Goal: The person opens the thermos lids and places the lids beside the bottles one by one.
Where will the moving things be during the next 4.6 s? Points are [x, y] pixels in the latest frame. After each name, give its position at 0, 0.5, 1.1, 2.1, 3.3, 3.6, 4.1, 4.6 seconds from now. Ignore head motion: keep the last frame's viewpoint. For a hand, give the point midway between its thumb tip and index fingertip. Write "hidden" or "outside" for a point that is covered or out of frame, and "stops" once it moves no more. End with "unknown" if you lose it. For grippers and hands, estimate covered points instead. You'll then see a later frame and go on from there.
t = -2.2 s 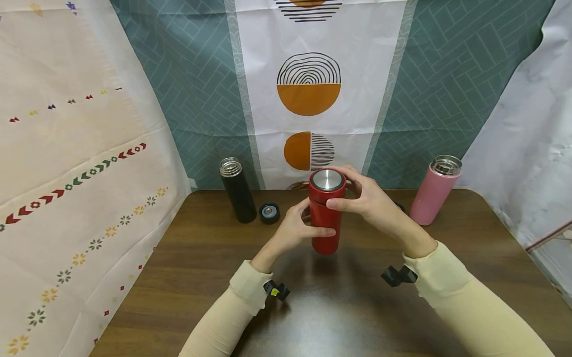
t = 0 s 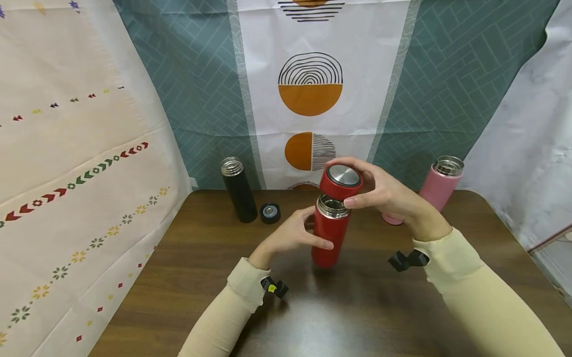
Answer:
red thermos bottle: [329, 233] [324, 219] [320, 213] [295, 202] [249, 199] [240, 199] [226, 204] [224, 208]
red thermos lid: [341, 181] [348, 173] [354, 175] [343, 188] [314, 210] [302, 215] [286, 224] [273, 229]
left hand: [332, 227] [327, 215] [322, 210] [296, 201] [250, 197] [240, 197] [227, 200] [222, 203]
right hand: [334, 183] [342, 173] [346, 174] [341, 188] [311, 206] [299, 211] [284, 220] [269, 227]

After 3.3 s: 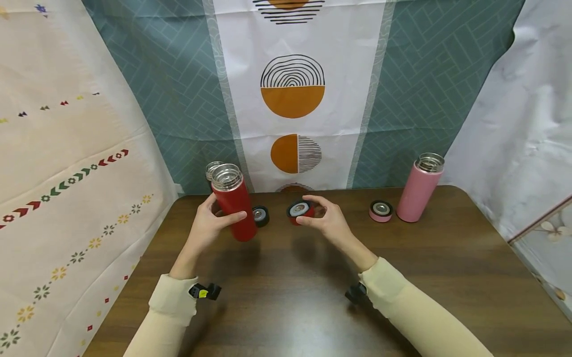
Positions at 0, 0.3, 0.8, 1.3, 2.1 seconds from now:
red thermos bottle: [235, 203] [225, 204] [211, 209] [209, 214] [212, 216]
red thermos lid: [300, 211] [289, 217] [273, 227] [261, 232] [252, 238]
left hand: [235, 201] [226, 202] [212, 205] [208, 209] [210, 211]
right hand: [297, 208] [286, 213] [271, 223] [257, 231] [248, 239]

